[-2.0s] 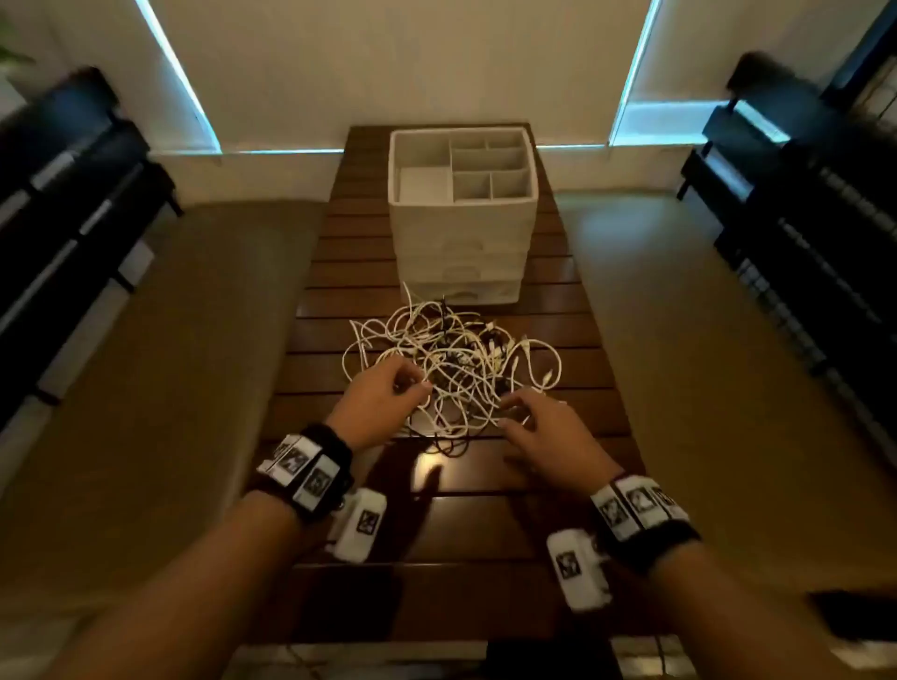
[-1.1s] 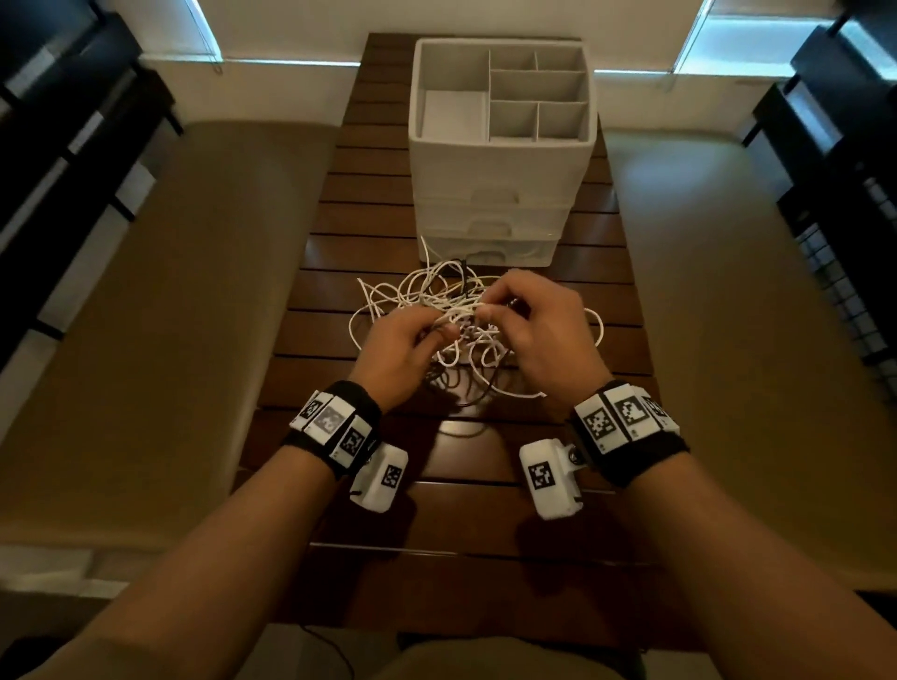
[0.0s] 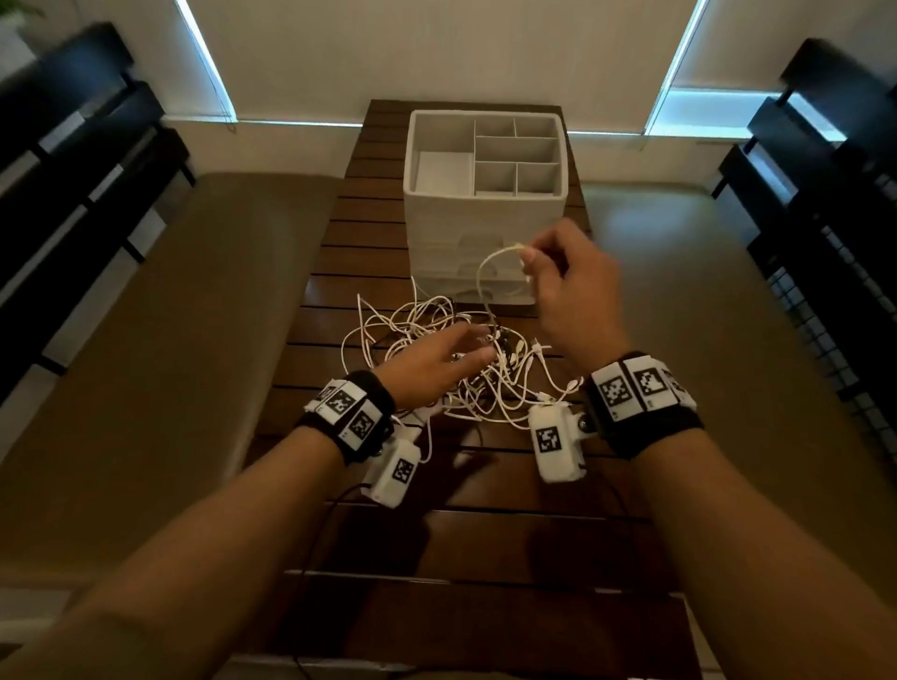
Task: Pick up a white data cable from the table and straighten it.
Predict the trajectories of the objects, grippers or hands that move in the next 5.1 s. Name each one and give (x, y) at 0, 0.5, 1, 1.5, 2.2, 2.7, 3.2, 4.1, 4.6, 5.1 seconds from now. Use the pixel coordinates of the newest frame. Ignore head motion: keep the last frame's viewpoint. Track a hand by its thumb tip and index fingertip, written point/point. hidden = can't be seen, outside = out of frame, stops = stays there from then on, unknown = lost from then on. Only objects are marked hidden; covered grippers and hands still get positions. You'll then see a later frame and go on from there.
bunch of white data cables: (462, 358) (456, 371) (446, 365) (453, 360) (452, 367) (455, 376) (455, 370) (447, 403) (443, 382) (444, 383)
left hand: (498, 356)/(491, 338) (477, 321)/(463, 342) (471, 288)/(461, 301) (411, 298)/(411, 319) (431, 281)/(431, 289) (442, 316)/(440, 332) (413, 289)/(416, 301) (402, 279)/(413, 305) (327, 291)/(329, 324) (338, 285)/(347, 328)
right hand: (531, 248)/(530, 257) (483, 318)/(488, 223) (473, 294)/(478, 301) (599, 216)/(584, 234) (514, 276)/(551, 260) (475, 285)/(487, 299) (578, 280)/(585, 275) (425, 351)/(433, 343) (565, 319)/(593, 346) (527, 401)/(532, 415)

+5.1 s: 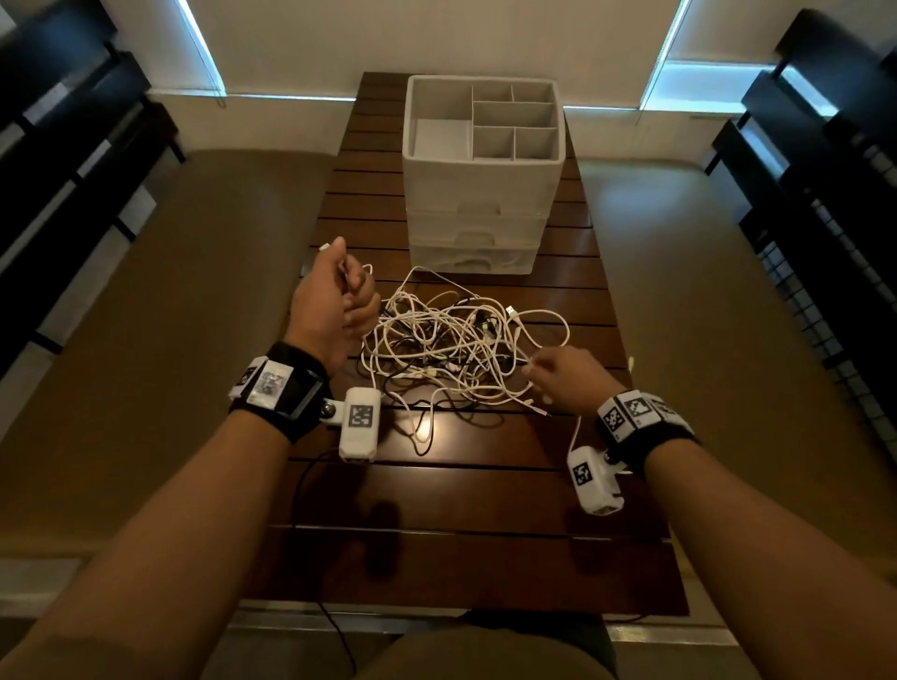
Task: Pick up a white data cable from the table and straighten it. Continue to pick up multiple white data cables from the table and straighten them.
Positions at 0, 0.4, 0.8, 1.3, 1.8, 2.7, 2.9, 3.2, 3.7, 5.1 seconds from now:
bunch of white data cables: (446, 344) (449, 340) (449, 341) (452, 330) (440, 342) (435, 329) (437, 337) (438, 334) (430, 334) (447, 353)
left hand: (342, 244)/(352, 285) (373, 262)/(351, 297) (378, 289)/(386, 316) (404, 225)/(425, 245) (416, 225)/(432, 251) (355, 278)/(362, 304) (360, 270)/(379, 293) (397, 247)/(360, 245) (367, 205)/(382, 252) (404, 281)/(425, 312)
right hand: (526, 362)/(530, 375) (533, 315)/(515, 319) (545, 319)/(546, 323) (498, 230)/(495, 247) (450, 281)/(441, 237) (481, 95)/(464, 75) (469, 216)/(458, 210) (458, 239)/(453, 238) (490, 273)/(491, 289) (497, 348)/(478, 297)

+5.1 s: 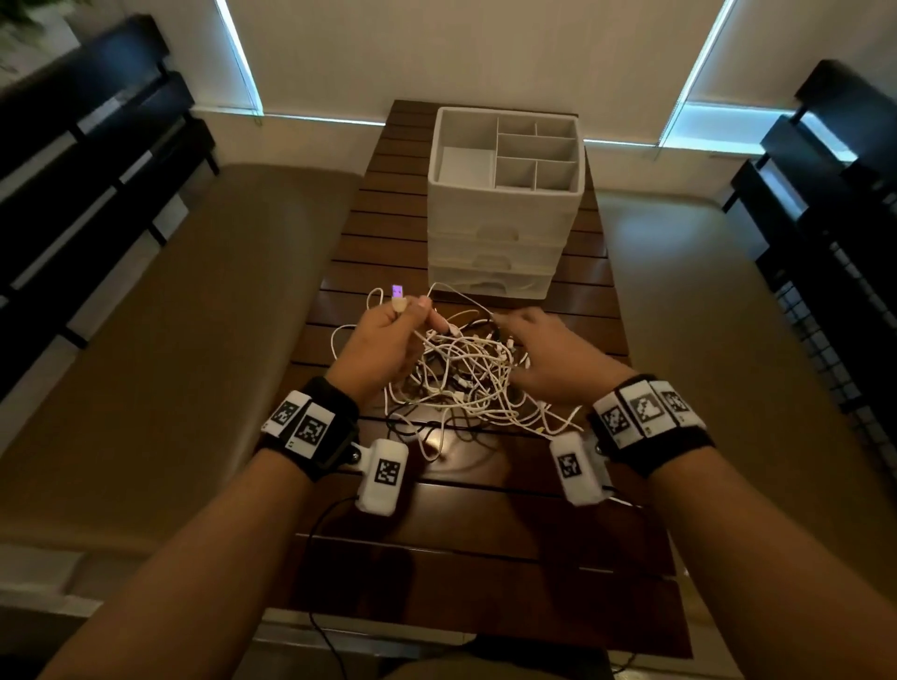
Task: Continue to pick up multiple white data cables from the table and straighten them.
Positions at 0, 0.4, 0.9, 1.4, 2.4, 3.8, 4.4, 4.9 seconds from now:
bunch of white data cables: (460, 372) (451, 370) (448, 374) (450, 377) (443, 375) (444, 369) (450, 354) (452, 354)
left hand: (423, 299)/(441, 330) (463, 343)/(474, 381) (424, 260)/(464, 293) (412, 242)/(433, 291) (412, 262)/(406, 300) (400, 320)/(365, 347) (418, 326)/(436, 342) (442, 255)/(463, 275)
right hand: (509, 370)/(493, 318) (439, 298)/(435, 332) (442, 325)/(446, 336) (442, 317)/(444, 324) (430, 344)/(435, 356) (443, 420)/(468, 416) (475, 254)/(476, 272) (450, 326)/(462, 343)

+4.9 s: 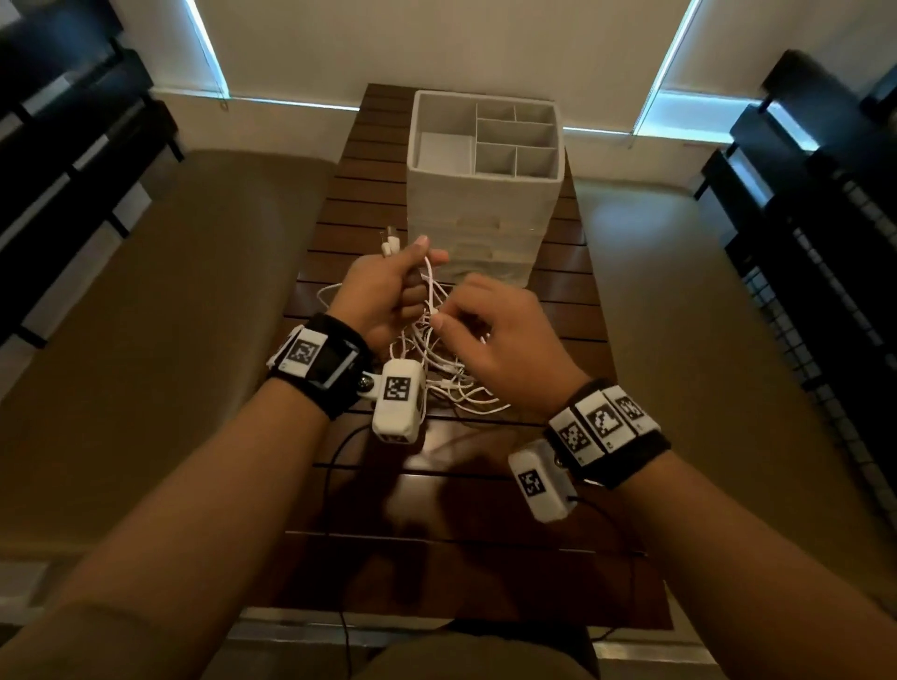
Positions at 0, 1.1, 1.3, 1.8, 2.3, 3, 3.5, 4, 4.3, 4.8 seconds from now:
bunch of white data cables: (437, 344) (442, 340) (444, 347) (451, 329) (461, 337) (461, 343) (464, 338) (464, 333) (452, 330) (454, 325)
left hand: (424, 243)/(446, 263) (418, 227)/(435, 255) (436, 227)/(450, 263) (413, 238)/(443, 266) (438, 238)/(444, 269) (410, 250)/(428, 254) (419, 244)/(432, 243) (429, 242)/(447, 270) (458, 225)/(458, 255) (472, 229)/(490, 239)
right hand: (435, 315)/(448, 332) (418, 268)/(406, 274) (417, 267)/(414, 274) (461, 211)/(451, 220) (452, 259)/(452, 259) (570, 319)/(526, 292) (482, 304)/(494, 316) (504, 262)/(496, 273) (458, 320)/(459, 331) (465, 323)/(460, 334)

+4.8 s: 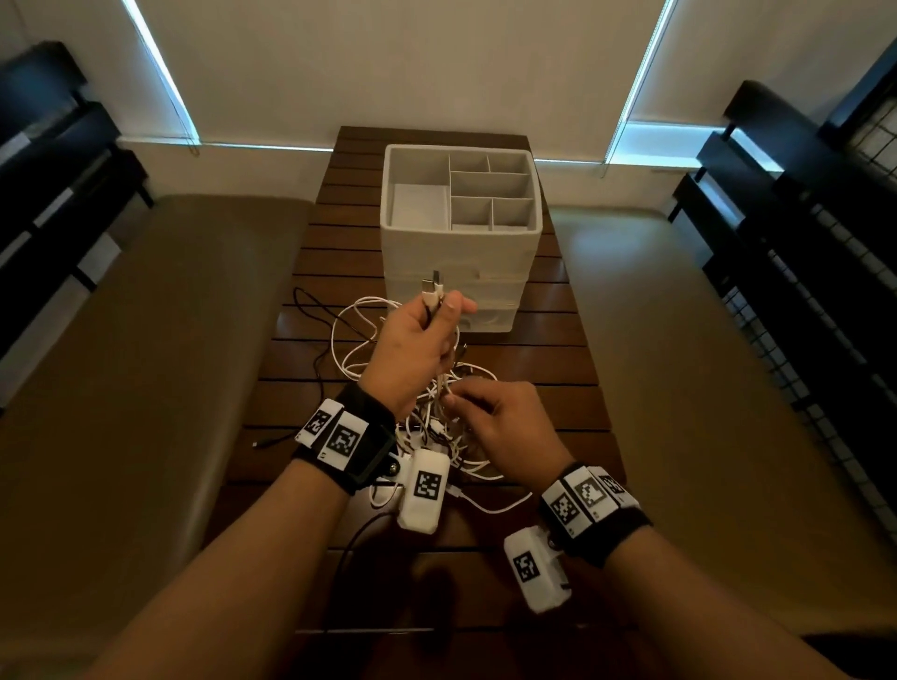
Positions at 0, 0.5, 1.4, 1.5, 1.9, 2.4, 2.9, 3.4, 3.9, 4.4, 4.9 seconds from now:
bunch of white data cables: (437, 400) (434, 399) (447, 411) (444, 414) (439, 415) (423, 415) (450, 423) (440, 404) (438, 408) (448, 419) (438, 421)
left hand: (451, 298)/(470, 306) (428, 285)/(444, 323) (451, 327)/(464, 344) (445, 333)/(444, 353) (430, 325)/(431, 352) (361, 293)/(353, 328) (459, 375)/(461, 395) (369, 355)/(379, 375) (388, 364)/(393, 388) (418, 352)/(437, 391) (389, 353)/(384, 398)
right hand: (449, 396)/(444, 407) (446, 398)/(444, 403) (434, 305)/(438, 307) (432, 301)/(441, 306) (425, 287)/(407, 287) (429, 407)/(461, 436) (450, 367)/(469, 392) (524, 367)/(553, 406) (512, 391)/(528, 372) (546, 402)/(550, 408) (477, 438)/(478, 407)

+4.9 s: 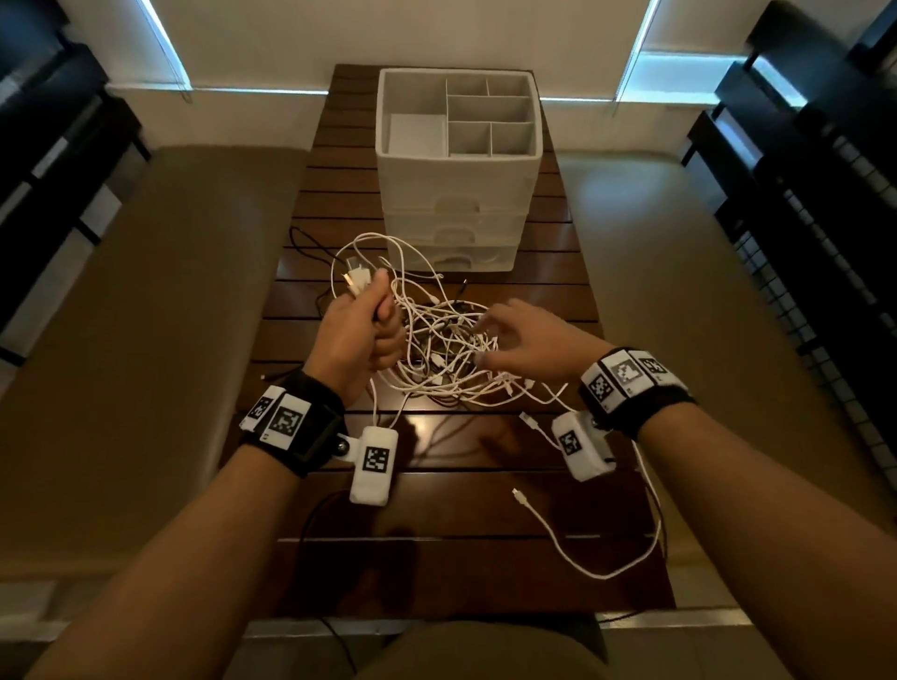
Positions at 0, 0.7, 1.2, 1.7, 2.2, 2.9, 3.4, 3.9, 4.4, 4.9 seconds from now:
left hand: (386, 274)/(381, 315) (403, 294)/(399, 337) (428, 256)/(430, 268) (421, 255)/(430, 291) (340, 200)/(340, 261) (399, 253)/(388, 299) (426, 287)/(430, 330) (371, 217)/(401, 286) (379, 242)/(365, 304) (391, 275)/(369, 331)
right hand: (474, 360)/(475, 334) (504, 329)/(512, 336) (432, 301)/(445, 305) (427, 317)/(435, 316) (450, 296)/(453, 300) (449, 145)/(440, 122) (518, 268)/(515, 274) (396, 380)/(402, 351) (503, 380)/(532, 395) (519, 370)/(549, 390)

